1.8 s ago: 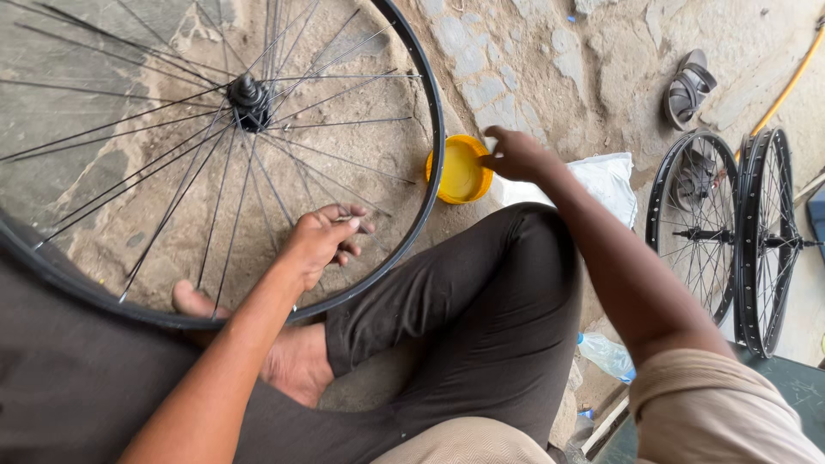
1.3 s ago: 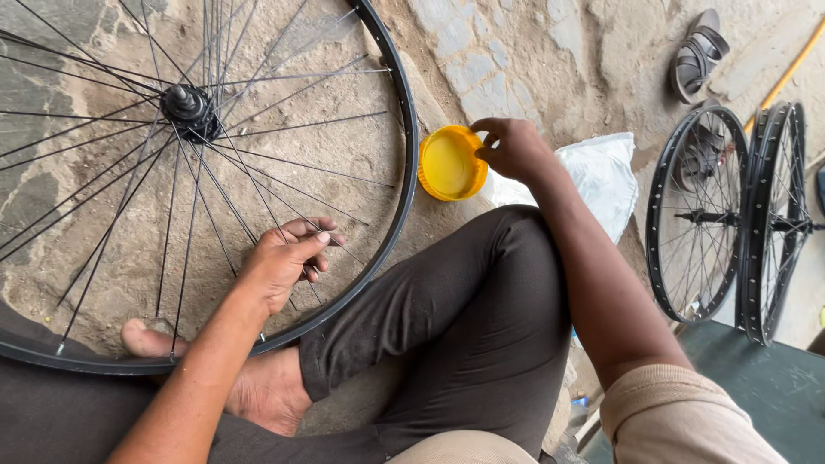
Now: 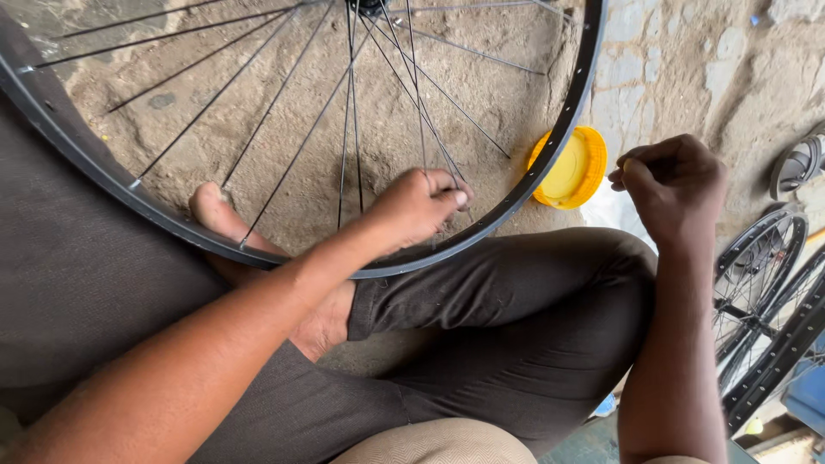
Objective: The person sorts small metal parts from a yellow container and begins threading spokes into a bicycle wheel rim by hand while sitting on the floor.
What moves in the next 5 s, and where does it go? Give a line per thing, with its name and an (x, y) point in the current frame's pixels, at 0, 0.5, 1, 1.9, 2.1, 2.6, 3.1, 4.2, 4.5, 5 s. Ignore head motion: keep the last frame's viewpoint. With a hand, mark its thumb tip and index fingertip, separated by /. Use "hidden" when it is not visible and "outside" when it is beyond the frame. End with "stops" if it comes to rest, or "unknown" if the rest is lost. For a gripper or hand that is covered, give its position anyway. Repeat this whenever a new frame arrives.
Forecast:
partly laced black bicycle wheel: (322, 39) (345, 47) (355, 34) outside (365, 6) (370, 4) (383, 5) (363, 4) (367, 10) outside
left hand: (462, 201)/(462, 207) (510, 214)/(500, 233) (503, 223)/(491, 242) (498, 235)/(488, 238) (495, 232)/(471, 242) (493, 233)/(480, 242) (487, 232)/(477, 242) (472, 241)/(471, 241) (467, 247)/(467, 246) (463, 224)/(454, 226)
right hand: (634, 164)/(636, 158) (530, 259)/(529, 247) (511, 254)/(526, 249) (507, 251)/(516, 244) (527, 245)/(532, 241) (535, 247)/(538, 243) (475, 103)/(462, 93) (414, 55)/(406, 42) (426, 47)/(433, 69) (396, 42)/(396, 44)

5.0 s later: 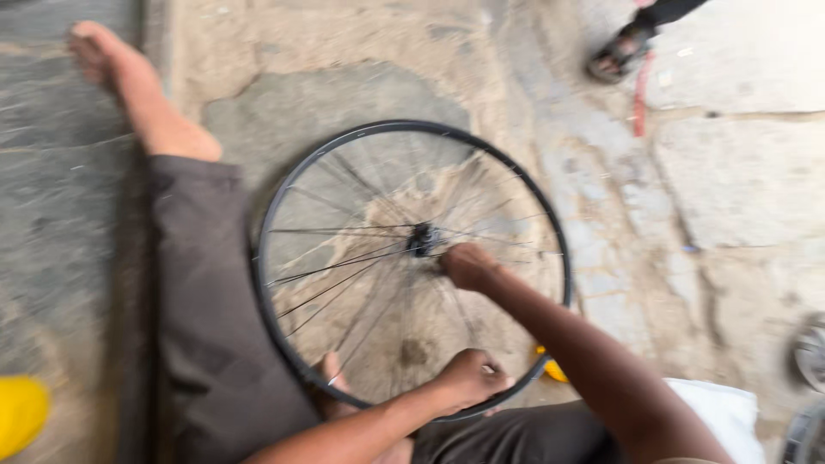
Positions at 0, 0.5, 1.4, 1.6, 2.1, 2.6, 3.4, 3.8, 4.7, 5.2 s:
partly laced black bicycle wheel: (419, 251) (441, 241) (453, 258) (451, 259) (449, 260) (452, 259) (446, 258) (447, 260) (459, 250) (481, 251)
shallow yellow lid: (553, 366) (553, 366) (553, 366) (553, 366) (553, 366) (553, 366) (553, 366) (553, 366) (553, 366) (601, 340)
left hand: (513, 380)/(508, 384) (498, 360)/(484, 343) (509, 354)/(506, 350) (510, 357)/(507, 356) (510, 358)/(506, 358) (513, 359)/(510, 360) (513, 357)/(509, 360) (513, 357)/(511, 365) (495, 346)/(499, 358) (503, 360)/(505, 368)
right hand: (450, 268)/(450, 269) (477, 272)/(481, 270) (513, 383)/(510, 378) (511, 389)/(510, 382) (504, 392)/(507, 386) (506, 388)/(508, 384) (511, 382)/(513, 379) (517, 371)/(508, 379) (643, 405)/(641, 395) (618, 338)/(610, 329)

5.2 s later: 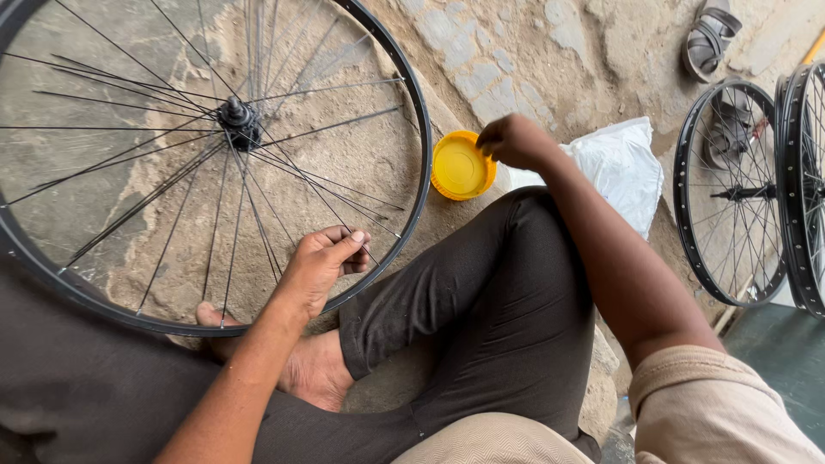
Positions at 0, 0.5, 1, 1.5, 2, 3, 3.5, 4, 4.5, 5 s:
partly laced black bicycle wheel: (232, 131) (340, 110) (327, 133) (196, 330) stops
shallow yellow lid: (462, 166) (472, 145) (566, 173) (583, 161) stops
yellow plastic parts container: hidden hidden hidden hidden outside outside (342, 361) (387, 366) stops
bunch of small blue and grey parts: hidden hidden hidden hidden outside outside (339, 359) (382, 366) stops
left hand: (360, 238)/(368, 244) (347, 244)/(355, 247) (337, 252)/(342, 247) (303, 206)/(296, 184) outside outside (285, 369)/(271, 386) (354, 355)/(335, 310) (362, 371)/(345, 303) (371, 375)/(353, 305)
right hand: (486, 154)/(477, 147) (501, 147)/(506, 147) (587, 182)/(587, 197) (533, 118)/(539, 100) (447, 140)/(450, 127) (437, 146)/(443, 134) (376, 345)/(357, 287) (422, 373)/(406, 360) (393, 379)/(363, 372) (385, 371)/(385, 368)

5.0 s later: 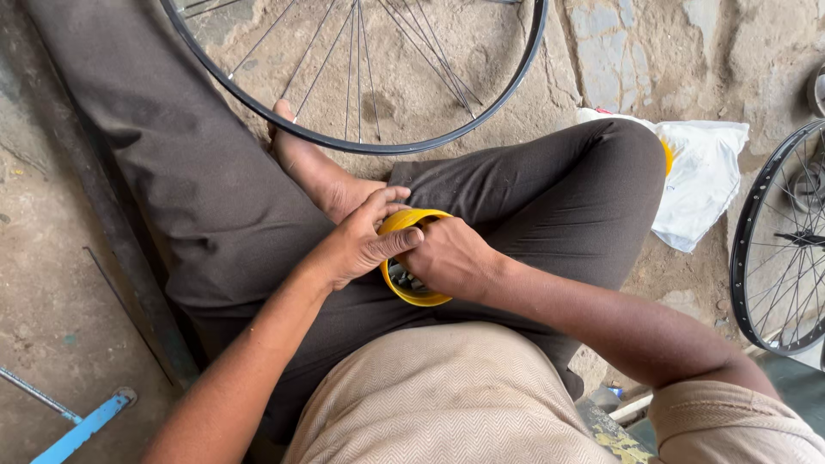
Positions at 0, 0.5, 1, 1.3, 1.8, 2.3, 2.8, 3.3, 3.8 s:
left hand: (414, 235)/(406, 190) (409, 227)/(396, 185) (412, 233)/(398, 185) (411, 231)/(397, 190) (409, 228)/(398, 188) (412, 238)/(407, 192) (415, 232)/(406, 192) (406, 218)/(402, 190) (417, 229)/(403, 183)
right hand: (413, 258)/(412, 256) (465, 282)/(444, 253) (410, 265)/(402, 254) (417, 276)/(403, 272) (450, 285)/(428, 261) (446, 285)/(432, 280) (445, 285)/(425, 266) (438, 241)/(420, 218) (444, 288)/(421, 263)

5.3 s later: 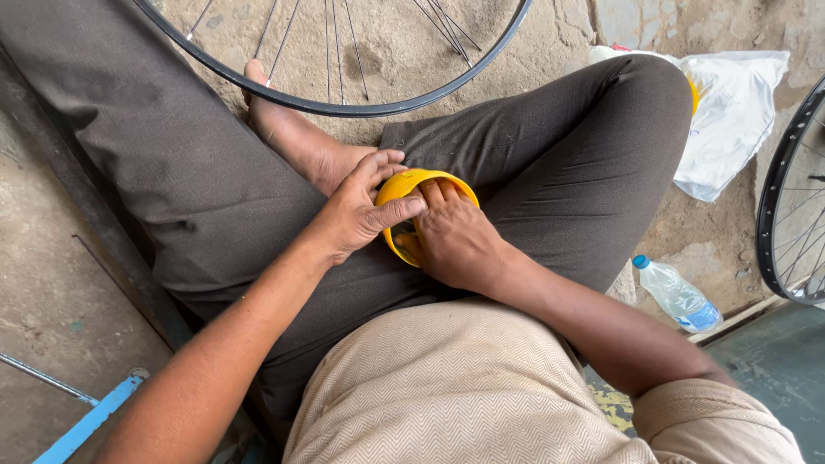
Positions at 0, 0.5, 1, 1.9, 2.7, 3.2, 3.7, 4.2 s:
shallow yellow lid: (693, 97) (693, 97) (693, 97) (693, 97) (693, 97) (693, 97) (612, 158) (654, 207)
yellow plastic parts container: (424, 217) (429, 219) (430, 219) (435, 219) (506, 175) (515, 163) (500, 127) (612, 43)
bunch of small blue and grey parts: hidden (421, 219) hidden hidden hidden hidden (505, 135) (619, 49)
left hand: (419, 205)/(403, 153) (419, 203)/(399, 154) (428, 215)/(411, 160) (432, 192)/(418, 161) (510, 133)/(497, 114) (523, 127)/(508, 109) (498, 76)/(486, 71) (618, 6)/outside
right hand: (399, 239)/(413, 199) (419, 263)/(414, 221) (407, 250)/(429, 208) (420, 253)/(416, 221) (482, 197)/(478, 165) (622, 185)/(621, 139) (625, 172)/(630, 170) (676, 219)/(673, 213)

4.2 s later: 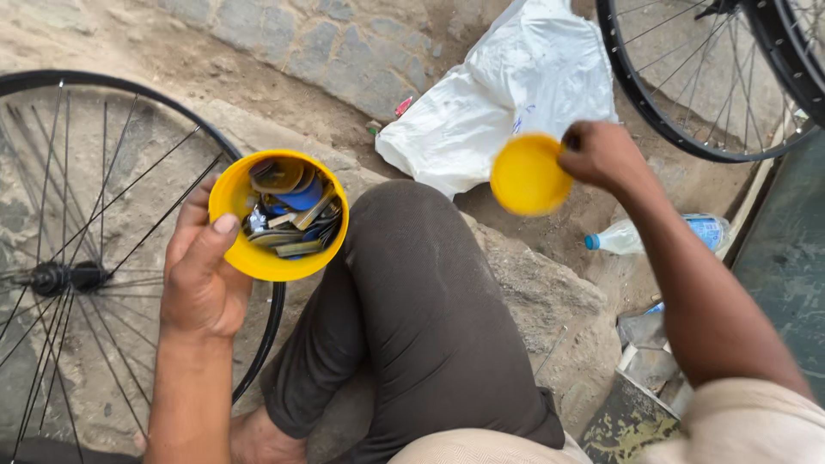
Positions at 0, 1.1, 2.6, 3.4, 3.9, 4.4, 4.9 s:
shallow yellow lid: (531, 174) (555, 294) stops
yellow plastic parts container: (278, 215) (363, 129) (427, 122) (418, 143) (423, 144) (417, 131) (429, 100)
bunch of small blue and grey parts: (291, 208) (361, 127) hidden hidden hidden (436, 127) (493, 100)
left hand: (230, 220)/(225, 178) (332, 134)/(300, 99) (426, 116)/(399, 91) (427, 130)/(388, 105) (430, 127)/(391, 103) (425, 123)/(397, 106) (424, 87)/(398, 68)
right hand: (569, 157)/(566, 145) (446, 146)/(443, 142) (430, 140)/(427, 106) (412, 169)/(412, 157) (413, 161)/(414, 145) (428, 145)/(433, 117) (485, 120)/(485, 86)

